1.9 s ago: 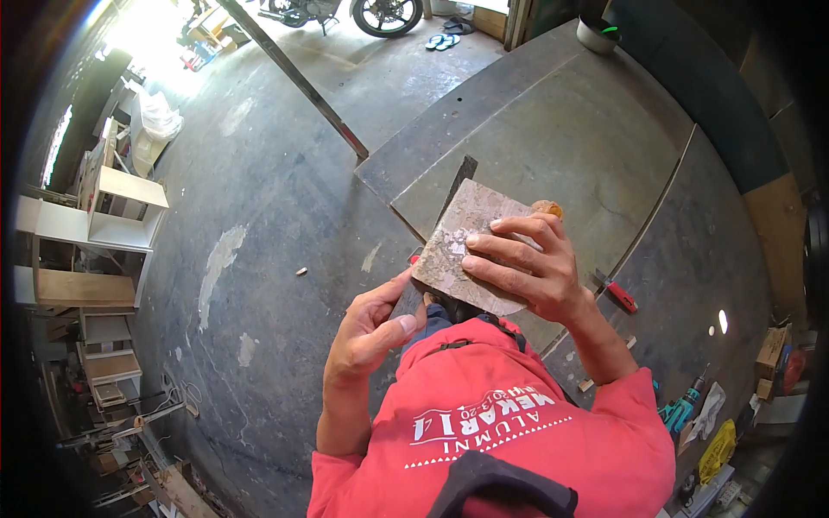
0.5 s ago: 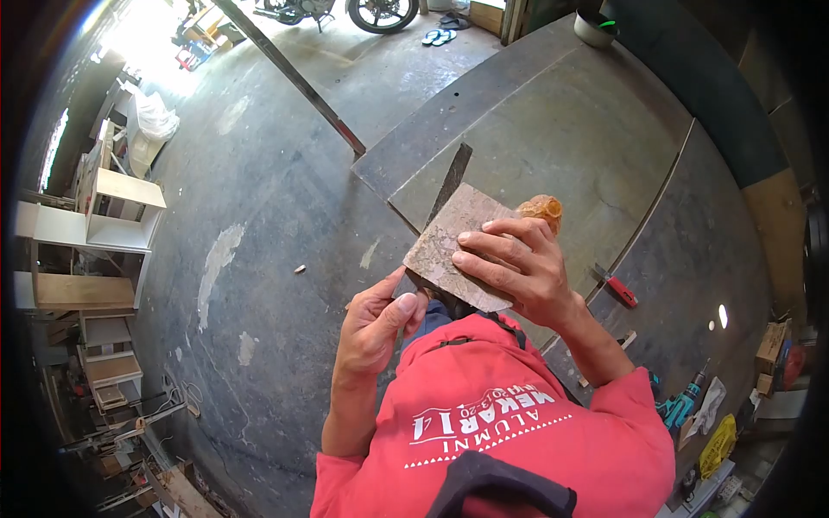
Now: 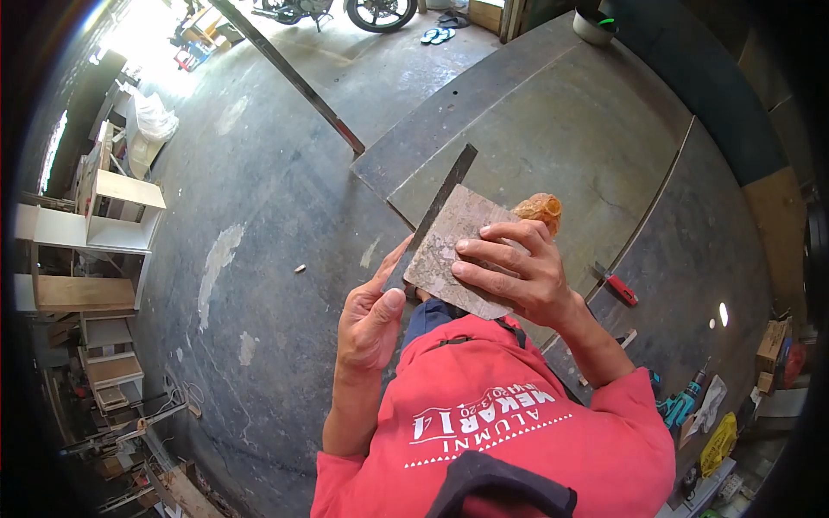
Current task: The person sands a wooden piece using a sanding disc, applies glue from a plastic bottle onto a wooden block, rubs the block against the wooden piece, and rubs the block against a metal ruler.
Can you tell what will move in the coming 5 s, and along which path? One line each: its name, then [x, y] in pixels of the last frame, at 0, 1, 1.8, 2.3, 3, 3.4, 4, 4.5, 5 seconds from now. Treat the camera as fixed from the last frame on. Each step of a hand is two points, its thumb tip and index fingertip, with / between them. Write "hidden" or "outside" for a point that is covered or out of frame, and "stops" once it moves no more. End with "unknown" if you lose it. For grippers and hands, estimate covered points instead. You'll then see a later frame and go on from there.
flat brown glue-crusted spreader card: [465, 249] [523, 197] [485, 188] [458, 225] [446, 248] [461, 243] [572, 200] [483, 148] [415, 124]
long thin dark strip: [429, 218] [417, 207] [430, 225] [408, 238] [415, 213] [415, 239] [417, 213] [410, 298] [422, 300]
left hand: [398, 293]/[418, 248] [362, 264]/[379, 239] [377, 293]/[391, 254] [369, 296]/[386, 251] [395, 289]/[392, 250] [417, 290]/[408, 246] [355, 252]/[372, 246] [401, 244]/[379, 217] [408, 227]/[396, 203]
right hand: [473, 289]/[458, 269] [532, 221]/[531, 194] [509, 208]/[497, 177] [486, 238]/[463, 220] [474, 262]/[455, 242] [480, 255]/[463, 234] [596, 224]/[595, 183] [480, 190]/[453, 186] [415, 161]/[421, 165]

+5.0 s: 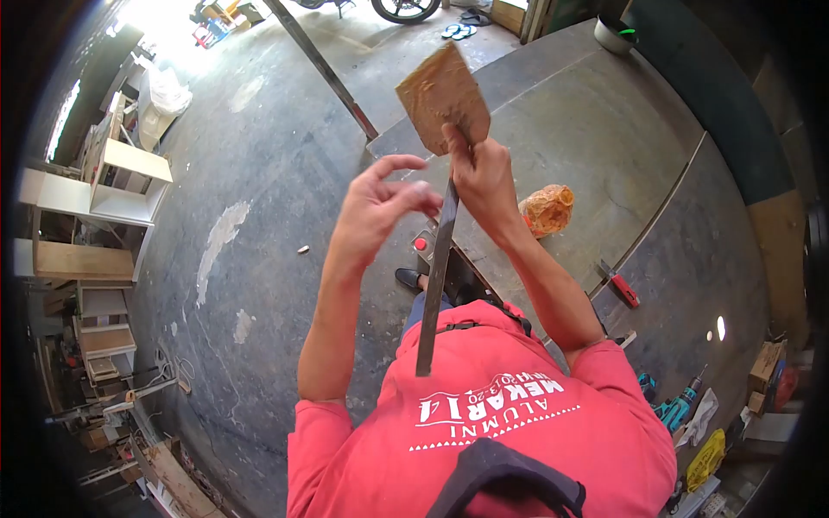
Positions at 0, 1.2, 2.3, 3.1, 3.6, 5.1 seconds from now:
flat brown glue-crusted spreader card: [444, 100] [448, 160] [438, 207] [446, 215] [441, 199] [426, 203]
long thin dark strip: [437, 272] [318, 233] [319, 252] [328, 251] [377, 230] [377, 260]
left hand: [431, 195]/[419, 172] [346, 217]/[329, 198] [368, 233]/[343, 206] [377, 233]/[353, 208] [384, 254]/[392, 225] [354, 266]/[388, 249]
right hand: [442, 134]/[446, 140] [466, 170]/[461, 192] [462, 234]/[438, 202] [471, 245]/[450, 214] [476, 222]/[445, 196] [450, 237]/[419, 214]

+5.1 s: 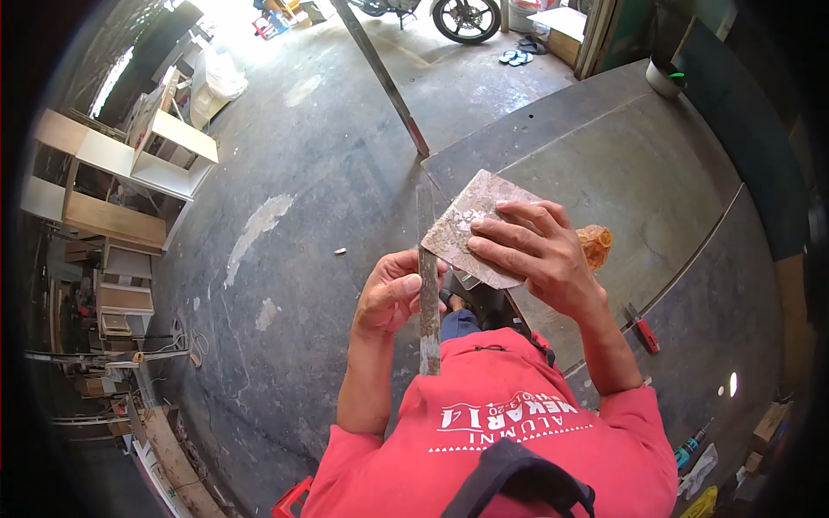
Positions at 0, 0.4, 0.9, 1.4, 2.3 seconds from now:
flat brown glue-crusted spreader card: [483, 229] [507, 225] [495, 241] [491, 251] [571, 270]
long thin dark strip: [429, 275] [449, 267] [437, 242] [434, 256] [452, 221]
left hand: [408, 277]/[440, 266] [439, 270]/[453, 246] [420, 247]/[437, 230] [410, 234]/[431, 225] [433, 212]/[438, 206]
right hand: [499, 264]/[476, 239] [516, 260]/[499, 235] [510, 275]/[487, 254] [512, 278]/[482, 263] [589, 292]/[574, 269]

